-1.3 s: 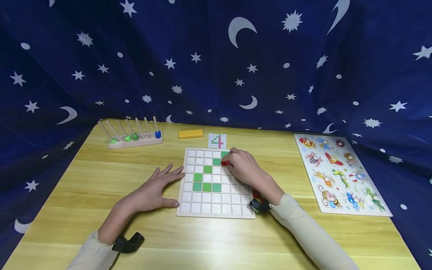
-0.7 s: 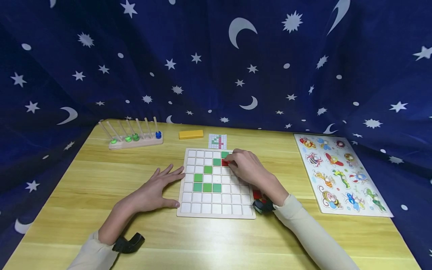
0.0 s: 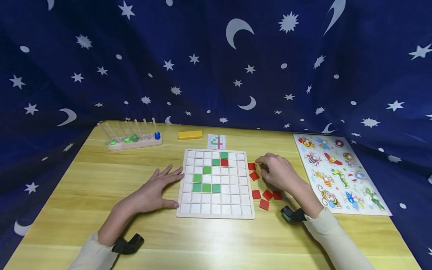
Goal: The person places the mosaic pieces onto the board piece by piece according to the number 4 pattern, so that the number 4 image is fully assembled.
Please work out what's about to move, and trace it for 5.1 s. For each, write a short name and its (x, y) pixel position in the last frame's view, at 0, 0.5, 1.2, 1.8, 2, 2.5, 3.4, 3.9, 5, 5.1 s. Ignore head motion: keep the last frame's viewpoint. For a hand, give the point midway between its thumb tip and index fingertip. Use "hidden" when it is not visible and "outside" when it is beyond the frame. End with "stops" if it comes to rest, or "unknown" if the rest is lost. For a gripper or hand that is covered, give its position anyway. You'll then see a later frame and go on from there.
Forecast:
red square mosaic tile: (252, 167) (251, 165) (243, 164) (225, 169) stops
red square mosaic tile: (254, 176) (254, 176) (254, 176) (254, 176) (254, 176) (254, 176) (254, 176) (254, 176) (244, 176) (241, 176)
right hand: (264, 168) (254, 166) (246, 166) (228, 172) (227, 173) (226, 173) (258, 178) (260, 177) (248, 179) (245, 179)

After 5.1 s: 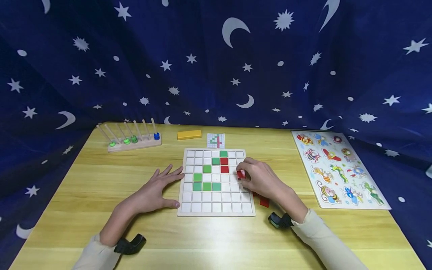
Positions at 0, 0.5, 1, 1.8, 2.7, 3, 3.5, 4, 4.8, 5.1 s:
red square mosaic tile: (240, 174) (228, 177) stops
red square mosaic tile: (256, 192) (256, 192) (256, 192) (256, 192) (259, 187) (253, 182) (234, 184) (227, 186) stops
right hand: (244, 177) (232, 179) (229, 179) (256, 179) (264, 192) (258, 187) (239, 188) (232, 189) (235, 189) (255, 183)

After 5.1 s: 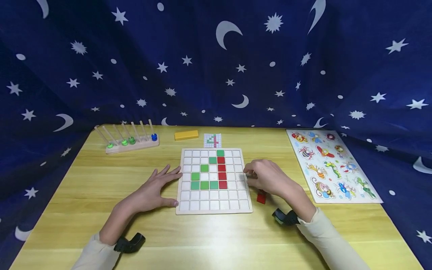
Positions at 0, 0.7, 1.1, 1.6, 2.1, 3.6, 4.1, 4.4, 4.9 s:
red square mosaic tile: hidden (273, 188) (274, 185) (253, 182) (234, 187) (223, 194) stops
right hand: (251, 180) (279, 191) (280, 189) (258, 186) (239, 191) (235, 193) (261, 188) (268, 189) (271, 190)

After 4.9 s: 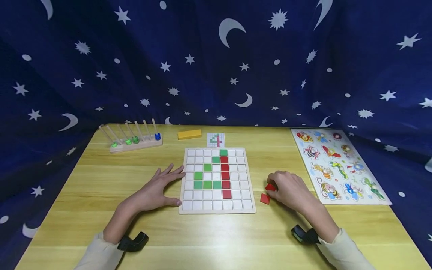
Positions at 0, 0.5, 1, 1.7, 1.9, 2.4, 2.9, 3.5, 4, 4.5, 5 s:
red square mosaic tile: (271, 187) (269, 186) (248, 191) (229, 204) stops
red square mosaic tile: (265, 199) (265, 199) (265, 199) (265, 199) (265, 199) (265, 199) (265, 198) (265, 197) (254, 188) (240, 185) (234, 184)
right hand: (275, 191) (274, 191) (253, 196) (233, 208) (233, 210) (231, 210) (255, 202) (271, 199) (259, 191) (245, 188) (240, 188)

